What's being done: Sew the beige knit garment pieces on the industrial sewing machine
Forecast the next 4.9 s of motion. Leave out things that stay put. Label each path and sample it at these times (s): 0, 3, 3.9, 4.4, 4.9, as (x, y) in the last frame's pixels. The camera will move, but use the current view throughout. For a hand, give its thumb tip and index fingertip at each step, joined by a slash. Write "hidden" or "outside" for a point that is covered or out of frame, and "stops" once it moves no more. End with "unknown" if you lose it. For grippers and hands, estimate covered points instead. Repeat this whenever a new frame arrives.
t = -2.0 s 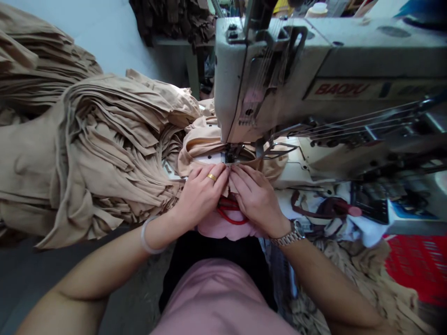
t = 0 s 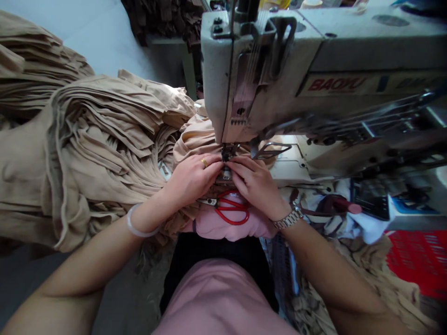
left hand: (221, 172)/(225, 166) (165, 140)/(179, 140) (219, 187)/(228, 175) (215, 186)/(224, 172) (218, 185)/(225, 171)

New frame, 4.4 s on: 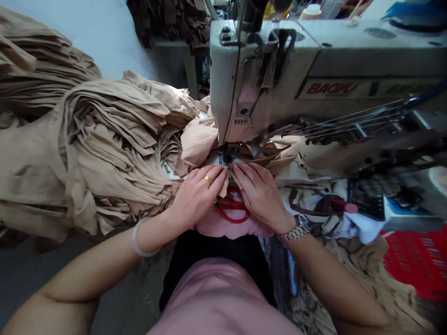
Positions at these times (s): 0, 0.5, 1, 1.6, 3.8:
beige knit garment piece: (203, 141) (203, 142) (202, 141) (202, 141) (204, 130)
left hand: (217, 183)/(226, 170) (219, 183)/(227, 170) (218, 182)/(227, 168) (220, 179)/(227, 170) (159, 93)/(142, 87)

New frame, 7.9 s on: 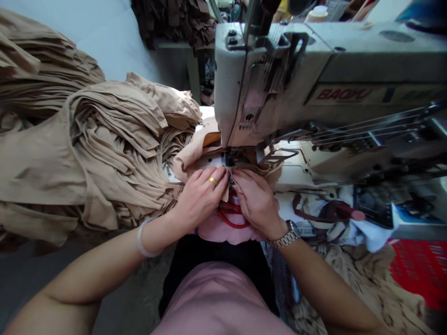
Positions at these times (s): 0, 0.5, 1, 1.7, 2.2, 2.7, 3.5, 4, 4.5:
beige knit garment piece: (198, 149) (198, 148) (199, 148) (202, 147) (202, 147) (203, 149) (203, 139) (203, 139) hidden
beige knit garment piece: hidden hidden hidden hidden hidden hidden (150, 101) (194, 99) (203, 136)
left hand: (221, 185)/(228, 172) (220, 186)/(228, 171) (220, 182)/(228, 167) (225, 183)/(229, 176) (227, 179)/(230, 170) (228, 177)/(230, 168) (157, 98)/(143, 98) (197, 74)/(188, 75) (164, 156)/(170, 156)
right hand: (238, 188)/(231, 173) (236, 190)/(228, 176) (232, 184)/(230, 168) (235, 182)/(228, 176) (235, 170)/(230, 167) (238, 177)/(230, 166) unknown

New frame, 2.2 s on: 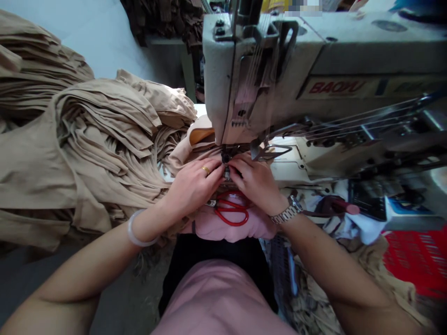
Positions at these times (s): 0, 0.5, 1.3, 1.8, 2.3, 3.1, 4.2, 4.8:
beige knit garment piece: hidden hidden (142, 100) (188, 97) (198, 134) (196, 151) (199, 146) (199, 145)
left hand: (223, 178)/(226, 169) (224, 176)/(226, 166) (148, 97)/(135, 97) (189, 71)/(180, 72) (159, 156)/(165, 155) (139, 154)/(135, 156) (214, 183)/(221, 174) (219, 186)/(226, 172)

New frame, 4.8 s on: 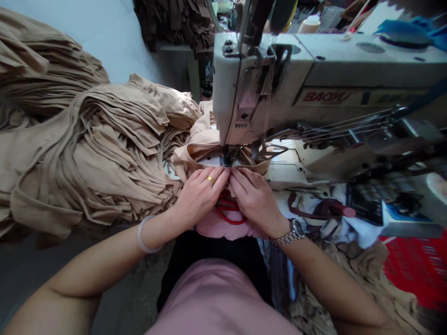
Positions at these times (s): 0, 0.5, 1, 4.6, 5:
beige knit garment piece: hidden hidden hidden (197, 136) (205, 144)
left hand: (221, 184)/(228, 172) (218, 184)/(227, 171) (219, 178)/(226, 167) (166, 145)/(177, 138) (197, 155)/(193, 160)
right hand: (233, 190)/(226, 176) (237, 187)/(228, 172) (230, 182)/(228, 165) (288, 142)/(280, 146) (278, 186)/(277, 178)

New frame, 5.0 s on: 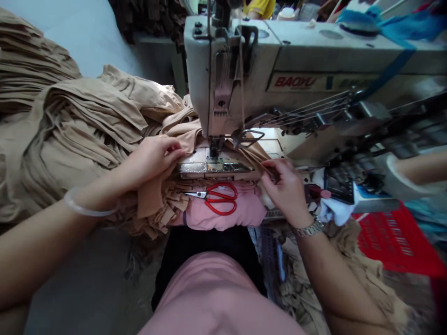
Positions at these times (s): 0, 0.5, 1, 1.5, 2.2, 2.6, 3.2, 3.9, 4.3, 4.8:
beige knit garment piece: (191, 136) (200, 141) (192, 137) (190, 136) (190, 136) (189, 135) (188, 134) stops
left hand: (183, 148)/(180, 153) (165, 140)/(162, 137) (205, 174)/(209, 155) (204, 173)/(209, 166) (201, 178)/(207, 173) (207, 176)/(214, 164) (206, 175)/(213, 163) (206, 170)/(214, 159) (203, 171)/(214, 161) (205, 172)/(215, 166)
right hand: (264, 174)/(263, 167) (321, 166)/(315, 165) (224, 183)/(218, 167) (240, 176)/(230, 168) (228, 178)/(222, 163) (230, 178)/(217, 163) (227, 178)/(214, 166) (218, 173)/(214, 159) (221, 173)/(213, 159) (221, 170)/(215, 164)

